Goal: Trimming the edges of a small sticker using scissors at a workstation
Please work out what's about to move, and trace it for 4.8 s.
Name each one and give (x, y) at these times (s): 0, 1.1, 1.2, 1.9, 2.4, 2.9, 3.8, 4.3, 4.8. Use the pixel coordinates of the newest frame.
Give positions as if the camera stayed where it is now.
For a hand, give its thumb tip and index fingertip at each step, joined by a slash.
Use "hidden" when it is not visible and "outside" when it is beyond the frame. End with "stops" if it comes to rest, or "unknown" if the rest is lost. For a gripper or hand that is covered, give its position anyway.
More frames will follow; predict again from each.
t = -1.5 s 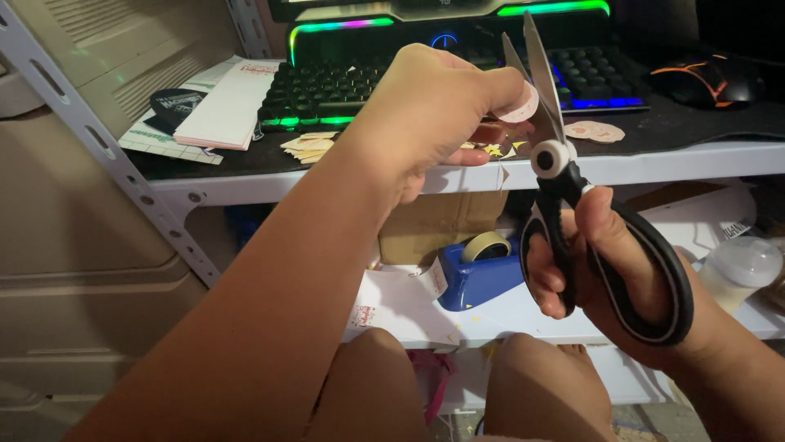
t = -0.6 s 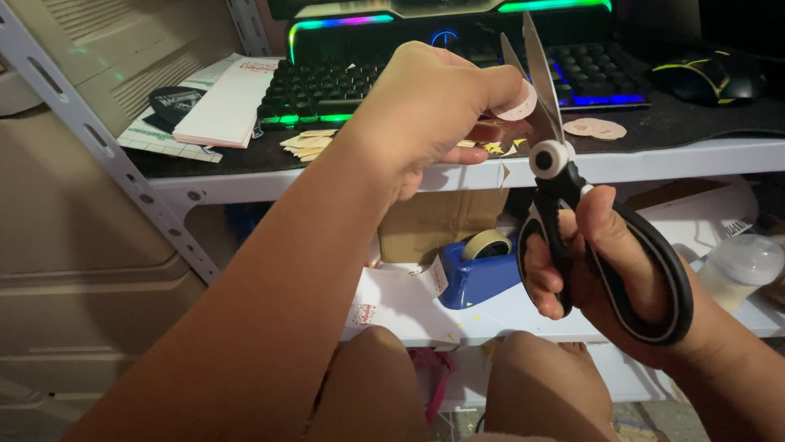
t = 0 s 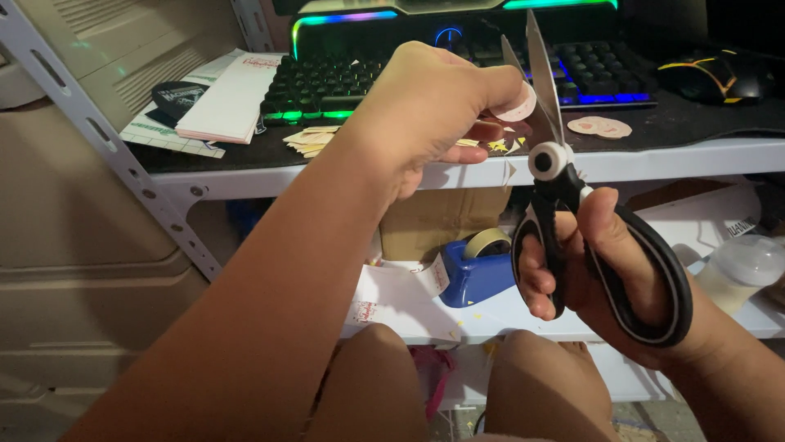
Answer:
black and white scissors: (559, 188) (676, 174) (674, 175) (591, 178) (548, 203) (541, 206) (519, 201) (516, 193) (515, 183)
pink printed paper sticker: hidden hidden hidden hidden hidden (482, 110) (486, 128) (486, 129) (478, 117)
left hand: (516, 108)/(504, 113) (543, 90)/(529, 99) (543, 88)/(529, 97) (497, 60)/(485, 82) (499, 141)/(472, 136) (480, 104)/(472, 110) (483, 128)/(476, 111) (480, 126)/(483, 120) (475, 115)/(474, 103)
right hand: (609, 197)/(545, 290) (691, 174)/(654, 232) (685, 180)/(666, 231) (599, 180)/(569, 244) (537, 208)/(529, 269) (553, 210)/(533, 270) (530, 208)/(503, 264) (528, 201)/(504, 243) (526, 184)/(493, 241)

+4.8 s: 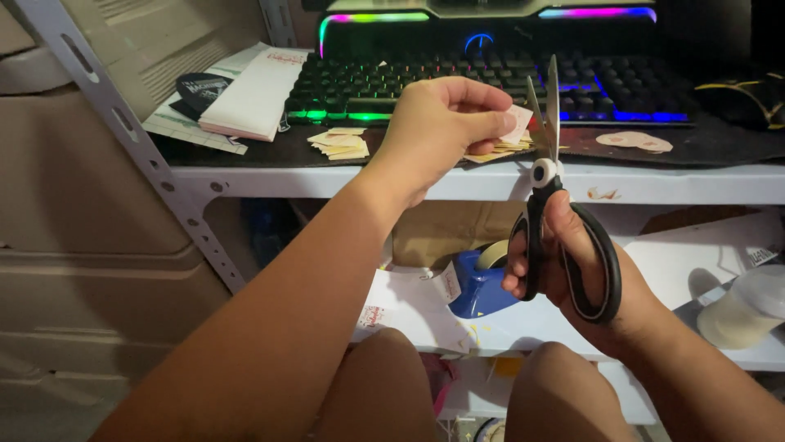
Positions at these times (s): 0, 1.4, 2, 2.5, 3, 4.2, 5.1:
black and white scissors: (548, 193) (582, 183) (577, 191) (561, 171) (564, 172) (582, 178) (592, 178)
pink printed paper sticker: (514, 123) (551, 99) (544, 104) (521, 86) (525, 88) (550, 81) (553, 75)
left hand: (512, 120)/(511, 108) (552, 95)/(534, 114) (549, 101)/(541, 113) (524, 84)/(516, 107) (531, 87)/(521, 103) (555, 84)/(539, 106) (554, 76)/(549, 98)
right hand: (562, 195)/(520, 252) (608, 193)/(525, 252) (599, 206)/(527, 267) (580, 184)/(524, 258) (581, 184)/(532, 262) (615, 188)/(531, 266) (641, 192)/(556, 282)

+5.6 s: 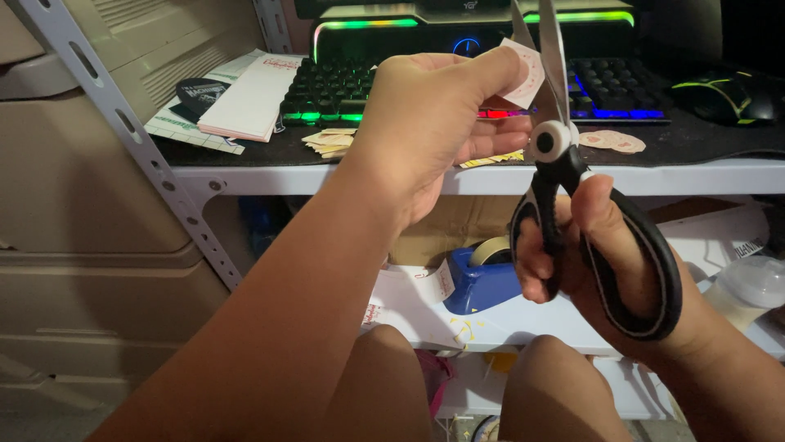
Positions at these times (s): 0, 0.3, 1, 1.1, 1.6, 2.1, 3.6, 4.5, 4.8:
black and white scissors: (561, 171) (564, 168) (572, 168) (573, 167) (575, 169) stops
left hand: (521, 68)/(520, 90) (533, 77)/(532, 95) (539, 69)/(536, 86) (537, 68)/(535, 82) (537, 61)/(536, 79) (542, 64)/(534, 84) (539, 54)/(541, 77) (546, 67)/(543, 91) (548, 65)/(543, 87)
right hand: (597, 183)/(538, 269) (607, 178)/(530, 262) (618, 183)/(544, 261) (618, 184)/(555, 262) (622, 183)/(553, 271) (621, 184)/(547, 270) (631, 185)/(561, 283) (631, 188)/(542, 276) (635, 190)/(561, 283)

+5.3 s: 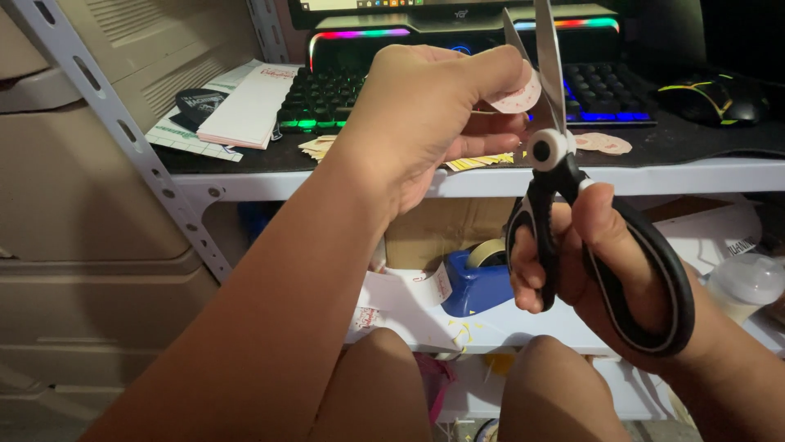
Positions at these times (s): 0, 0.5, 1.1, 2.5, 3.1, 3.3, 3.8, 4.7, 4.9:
black and white scissors: (559, 179) (560, 174) (559, 185) (549, 201) (546, 187) (546, 190) (550, 197) (542, 200) (541, 201)
pink printed paper sticker: (513, 86) (518, 86) (517, 98) (504, 112) (498, 92) (499, 92) (502, 99) (495, 102) (493, 103)
left hand: (523, 79)/(522, 100) (528, 83)/(518, 95) (531, 94)/(525, 114) (515, 106)/(504, 125) (515, 74)/(504, 99) (515, 75)/(507, 94) (517, 87)/(512, 95) (509, 94)/(506, 89) (508, 91)/(495, 85)
right hand: (601, 189)/(529, 280) (597, 181)/(535, 277) (603, 194)/(535, 288) (581, 211)/(543, 308) (567, 199)/(536, 280) (566, 201)/(533, 288) (589, 211)/(541, 315) (584, 209)/(526, 314) (583, 208)/(531, 316)

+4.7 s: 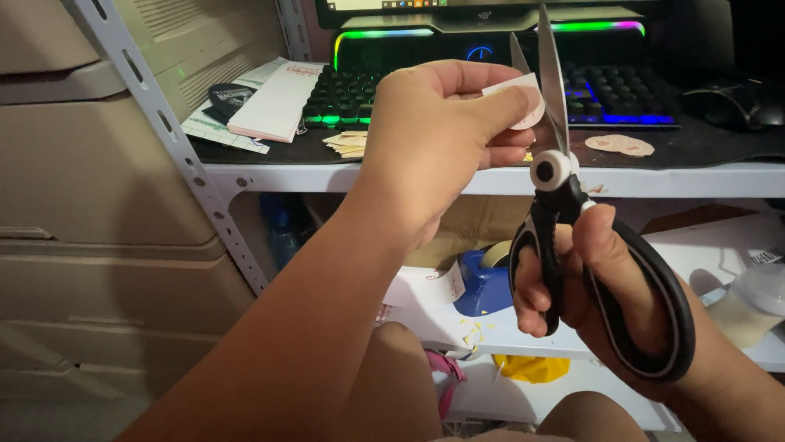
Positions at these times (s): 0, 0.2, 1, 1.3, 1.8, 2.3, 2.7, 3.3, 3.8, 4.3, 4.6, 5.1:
black and white scissors: (561, 199) (559, 200) (556, 190) (557, 192) (562, 191) (568, 196) (568, 197) (572, 200) (577, 198) stops
pink printed paper sticker: (516, 102) (515, 104) (510, 96) (512, 97) (516, 98) (517, 95) (524, 99) (520, 95) (532, 97) (533, 97) (540, 96) (538, 93)
left hand: (531, 95)/(528, 89) (530, 91)/(517, 85) (524, 87)/(506, 79) (525, 84)/(506, 78) (529, 90)/(517, 80) (526, 85)/(505, 71) (534, 92)/(508, 67) (529, 81)/(495, 52) (542, 82)/(506, 56) (542, 81)/(507, 51) (559, 85)/(529, 90) (548, 88)/(537, 125)
right hand: (603, 208)/(540, 312) (601, 207)/(544, 313) (588, 195)/(540, 296) (591, 196)/(543, 303) (597, 195)/(542, 299) (605, 206)/(562, 310) (610, 206)/(549, 304) (618, 215)/(563, 315) (630, 213)/(562, 315) (625, 213)/(549, 309) (625, 211)/(556, 311) (626, 210)/(564, 311)

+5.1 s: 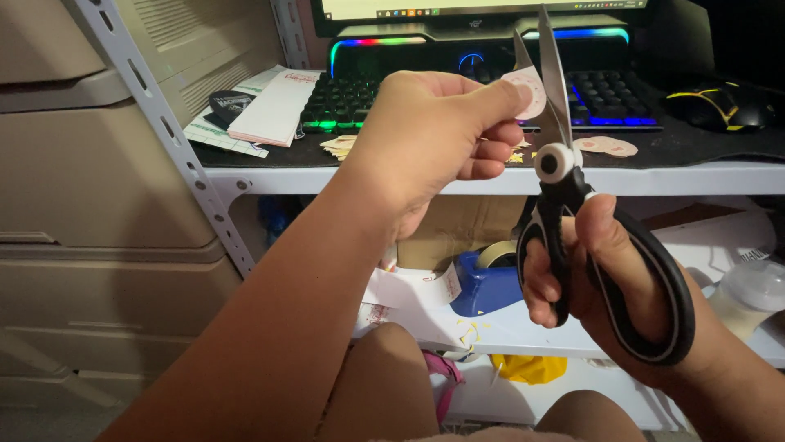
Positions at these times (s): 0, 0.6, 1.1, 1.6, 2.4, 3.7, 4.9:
left hand: (529, 90)/(521, 124) (526, 95)/(517, 124) (522, 98)/(519, 122) (512, 89)/(512, 115) (530, 94)/(519, 116) (525, 84)/(522, 107) (525, 94)/(518, 114)
right hand: (602, 201)/(551, 300) (604, 202)/(555, 288) (606, 201)/(545, 297) (609, 207)/(551, 301) (615, 205)/(544, 302) stops

